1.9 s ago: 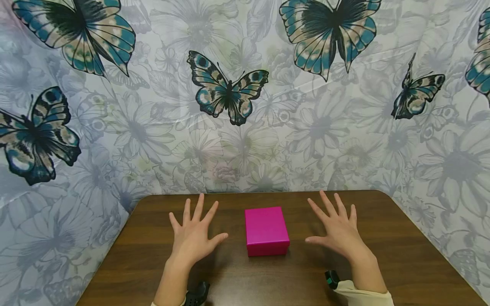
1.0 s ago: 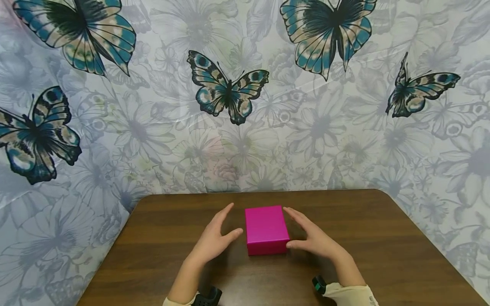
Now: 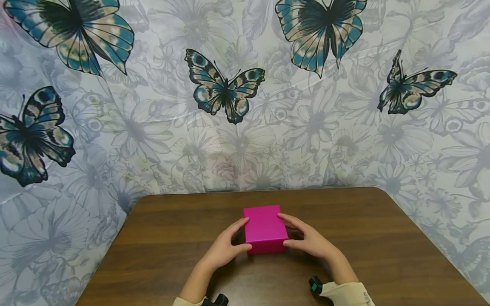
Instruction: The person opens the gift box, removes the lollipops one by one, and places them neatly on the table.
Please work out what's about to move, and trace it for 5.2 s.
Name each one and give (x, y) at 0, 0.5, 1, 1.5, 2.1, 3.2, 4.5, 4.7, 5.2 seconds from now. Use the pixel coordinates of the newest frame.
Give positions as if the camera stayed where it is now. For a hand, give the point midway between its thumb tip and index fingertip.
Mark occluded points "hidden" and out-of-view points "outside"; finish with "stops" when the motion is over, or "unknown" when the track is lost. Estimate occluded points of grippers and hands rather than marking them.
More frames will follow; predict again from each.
pink gift box lid: (265, 225) (265, 225) (265, 222) (265, 219) (264, 215) (272, 211) (269, 217) (267, 217) (255, 210)
left hand: (250, 232) (249, 231) (249, 229) (249, 227) (247, 222) (245, 218) (246, 217) (245, 216) (234, 211)
right hand: (281, 229) (281, 229) (280, 227) (281, 224) (281, 223) (286, 214) (288, 212) (287, 209) (275, 211)

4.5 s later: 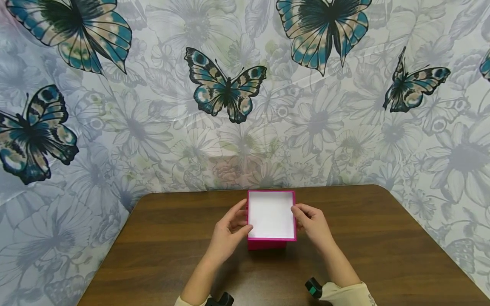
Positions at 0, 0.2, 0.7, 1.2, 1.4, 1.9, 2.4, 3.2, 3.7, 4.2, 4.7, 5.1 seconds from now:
pink gift box lid: (272, 215) (270, 215) (257, 208) (247, 206) (241, 206) (220, 209) (207, 214) (200, 225) (202, 228) stops
left hand: (249, 215) (248, 214) (237, 209) (226, 206) (220, 204) (199, 204) (186, 207) (180, 218) (182, 224) (183, 225) (180, 221) (175, 209)
right hand: (291, 210) (289, 207) (278, 209) (264, 214) (258, 213) (236, 216) (222, 221) (214, 232) (215, 235) (216, 235) (215, 235) (216, 229)

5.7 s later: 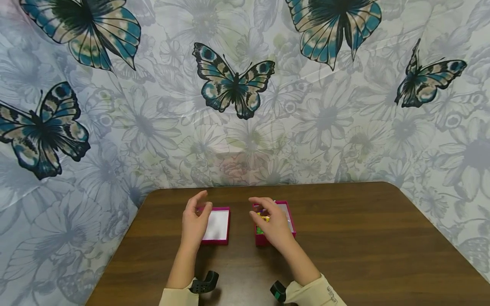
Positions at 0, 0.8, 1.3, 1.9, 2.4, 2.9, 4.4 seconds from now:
yellow lollipop: (258, 217) (258, 217) (258, 217) (258, 217) (258, 217) (258, 217) (267, 197)
left hand: (209, 199) (252, 219) (261, 227) stops
right hand: (249, 209) (266, 208) (267, 211) (266, 213) (263, 213) (259, 217) (266, 200)

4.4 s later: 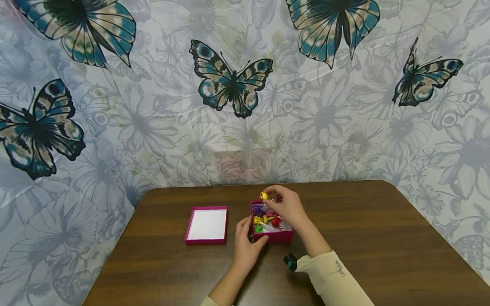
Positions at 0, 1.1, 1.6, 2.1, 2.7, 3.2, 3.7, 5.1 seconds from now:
yellow lollipop: (265, 196) (297, 194) (300, 199) (300, 202) (301, 203) (300, 204) hidden hidden
right hand: (264, 199) (297, 193) (300, 198) (301, 202) (302, 203) (302, 200) (290, 195) (272, 200)

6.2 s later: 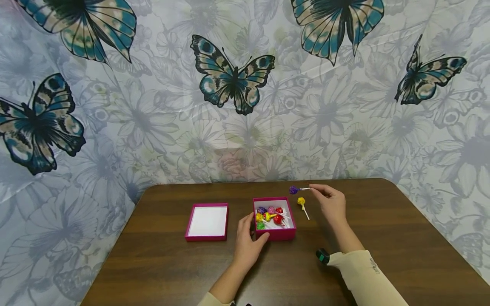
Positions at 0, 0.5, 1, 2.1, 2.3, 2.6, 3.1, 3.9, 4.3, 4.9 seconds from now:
purple lollipop: (296, 190) (313, 197) (316, 200) (312, 202) stops
right hand: (312, 188) (327, 197) (329, 204) (320, 218) (320, 218) (320, 217) (312, 208) (273, 213) (268, 222) (267, 226)

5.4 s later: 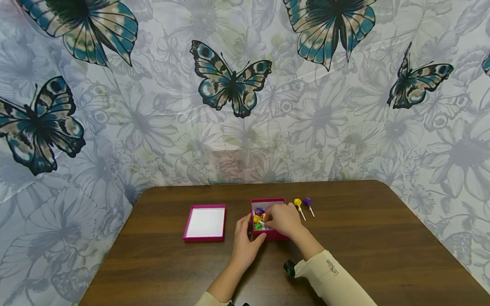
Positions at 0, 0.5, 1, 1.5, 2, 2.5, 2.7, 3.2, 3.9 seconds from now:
yellow lollipop: (257, 218) (257, 218) (261, 211) (278, 196) (300, 190) (319, 194) (321, 197) (319, 201) (320, 202)
right hand: (265, 226) (265, 224) (269, 216) (286, 202) (307, 197) (326, 200) (328, 203) (326, 209) (325, 211)

